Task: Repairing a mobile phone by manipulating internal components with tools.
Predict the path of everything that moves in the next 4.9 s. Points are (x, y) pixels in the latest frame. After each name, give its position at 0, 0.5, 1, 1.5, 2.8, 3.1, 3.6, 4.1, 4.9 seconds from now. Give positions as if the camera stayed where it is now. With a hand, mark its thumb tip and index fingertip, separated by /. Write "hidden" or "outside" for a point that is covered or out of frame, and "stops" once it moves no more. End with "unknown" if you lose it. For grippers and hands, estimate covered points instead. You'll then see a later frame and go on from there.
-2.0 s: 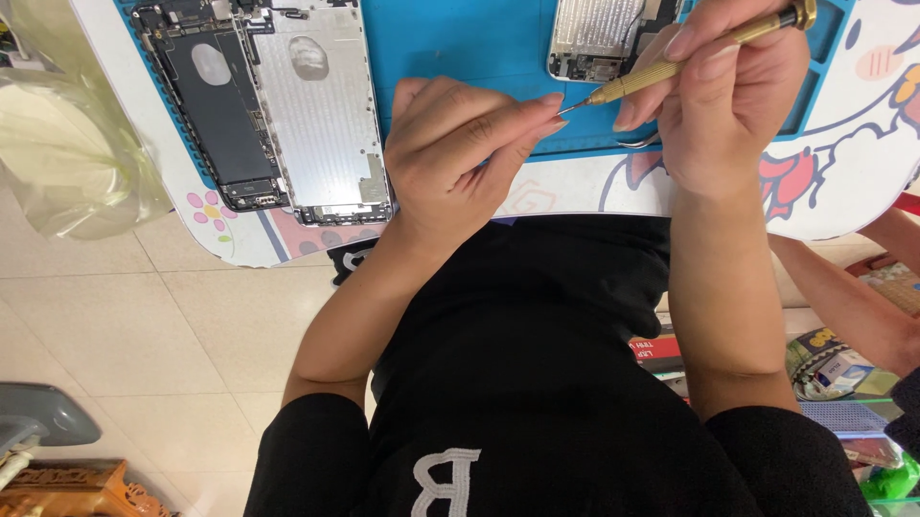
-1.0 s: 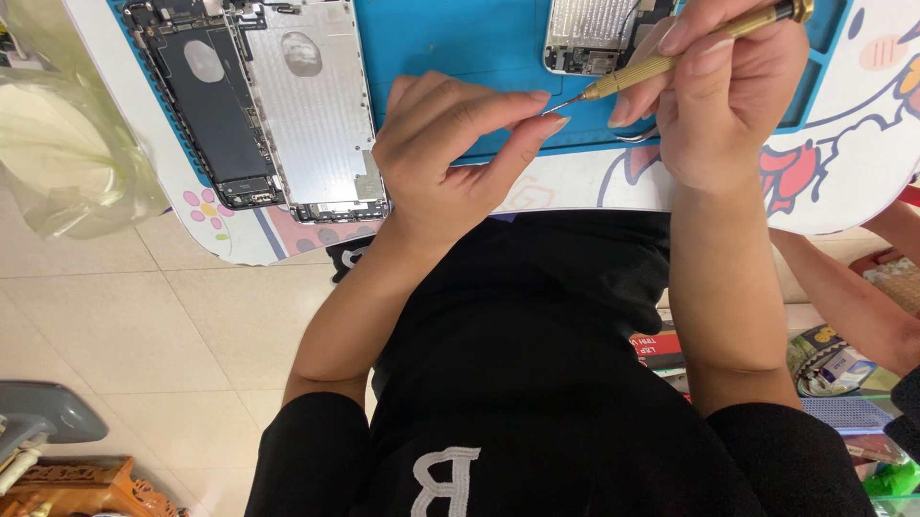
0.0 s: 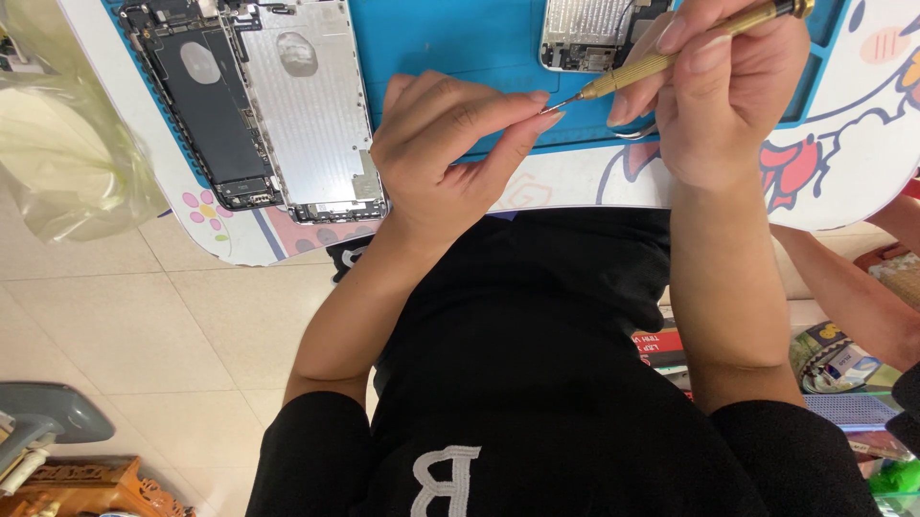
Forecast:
gold screwdriver with black band: (678, 53) (676, 51) (676, 52) (781, 49) (694, 95) (686, 100) (680, 83) (643, 86) (670, 62)
left hand: (552, 113)/(533, 101) (551, 111)/(534, 101) (557, 115)/(532, 90) (558, 121)/(577, 70) (562, 94)/(577, 47) (563, 95)/(578, 47) (561, 90)/(581, 40) (553, 102)/(575, 51) (545, 100)/(573, 53)
right hand: (713, 40)/(670, 52) (711, 39)/(669, 50) (715, 38)/(672, 51) (843, 52)/(795, 33) (661, 96)/(690, 72) (653, 106)/(686, 81) (616, 87)/(646, 65) (618, 99)/(667, 77) (642, 73)/(698, 73)

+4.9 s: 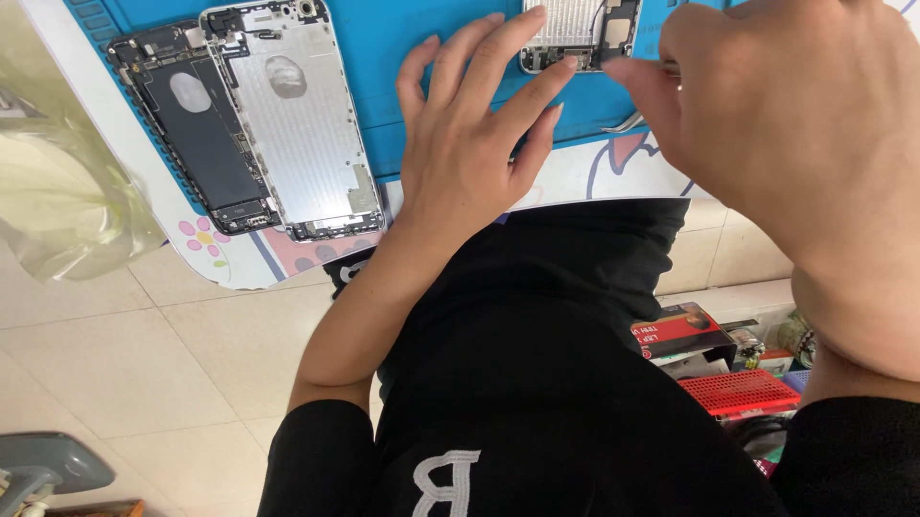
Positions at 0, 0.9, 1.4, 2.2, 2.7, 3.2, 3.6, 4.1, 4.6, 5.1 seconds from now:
gold screwdriver with black band: (664, 69) (660, 68) (644, 70) outside outside outside stops
silver phone housing with speaker module: (581, 24) (581, 24) (581, 24) outside outside outside stops
left hand: (543, 112)/(569, 66) (541, 113)/(567, 65) (543, 113)/(571, 67) (544, 114)/(555, 55) (556, 119)/(560, 53) (551, 111)/(555, 32) (555, 105)/(553, 32) (558, 100)/(558, 27) (561, 99)/(558, 37) (559, 100)/(557, 44)
right hand: (638, 82)/(693, 79) (621, 92)/(683, 78) (630, 90)/(699, 96) (718, 38)/(709, 3) (669, 27)/outside (711, 7)/outside outside outside outside outside

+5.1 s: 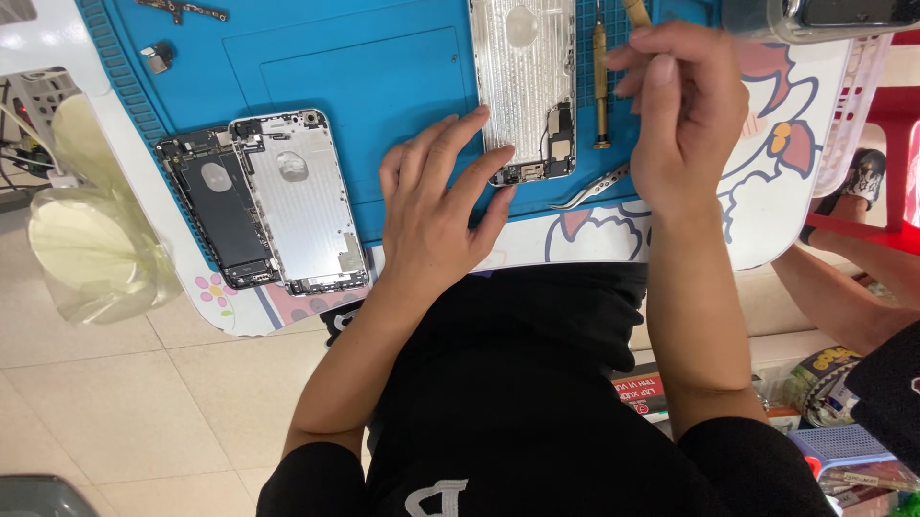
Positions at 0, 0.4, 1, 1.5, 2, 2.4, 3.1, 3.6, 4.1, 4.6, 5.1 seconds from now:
gold screwdriver with blue band: (638, 17) (681, 79) hidden hidden hidden (534, 36) (524, 70) (515, 103) (520, 105) (527, 118) (530, 118)
left hand: (512, 193)/(505, 154) (509, 195)/(505, 160) (508, 192)/(504, 157) (509, 185)/(503, 151) (509, 184)/(503, 150) (509, 187)/(503, 153) (488, 180)/(478, 158) (476, 179)/(449, 151) (473, 181)/(447, 177) (481, 192)/(457, 187) (480, 194)/(458, 186)
right hand: (668, 55)/(654, 39) (683, 83)/(690, 63) outside/(602, 9) outside/(568, 13) outside/(609, 4) (529, 37)/(511, 42) (556, 41)/(524, 67) (507, 87)/(503, 115) (509, 90)/(502, 118) (520, 109)/(511, 132) (528, 110)/(514, 130)

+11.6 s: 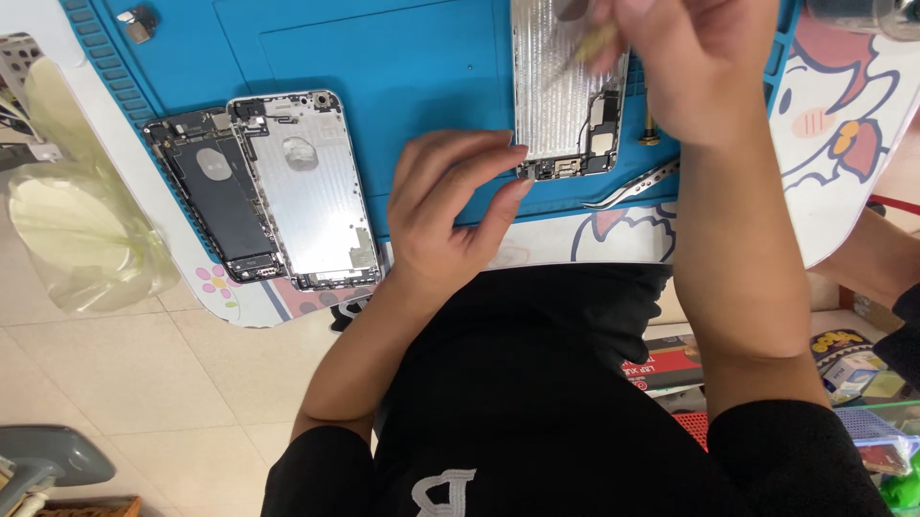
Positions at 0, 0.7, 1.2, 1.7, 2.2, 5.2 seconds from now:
gold screwdriver with blue band: (601, 36) (584, 90) (590, 90) (595, 93) (596, 95) hidden
left hand: (525, 179)/(519, 151) (520, 184)/(500, 174) (508, 182)/(494, 170) (508, 189)/(484, 190) (515, 191)/(486, 193) (573, 216)/(575, 156)
right hand: outside/(612, 27) (551, 107)/(552, 112) (557, 104)/(556, 108) (567, 101)/(562, 103) (564, 109)/(561, 112) unknown

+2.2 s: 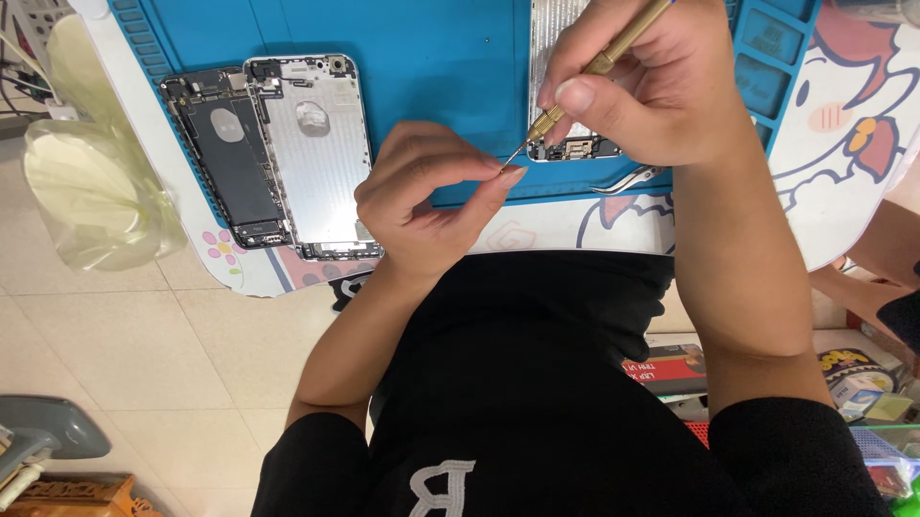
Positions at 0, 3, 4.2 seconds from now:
gold screwdriver with blue band: (601, 65) hidden (600, 13)
left hand: (518, 165)/(489, 163) (575, 196)/(580, 135) (542, 162)/(532, 135)

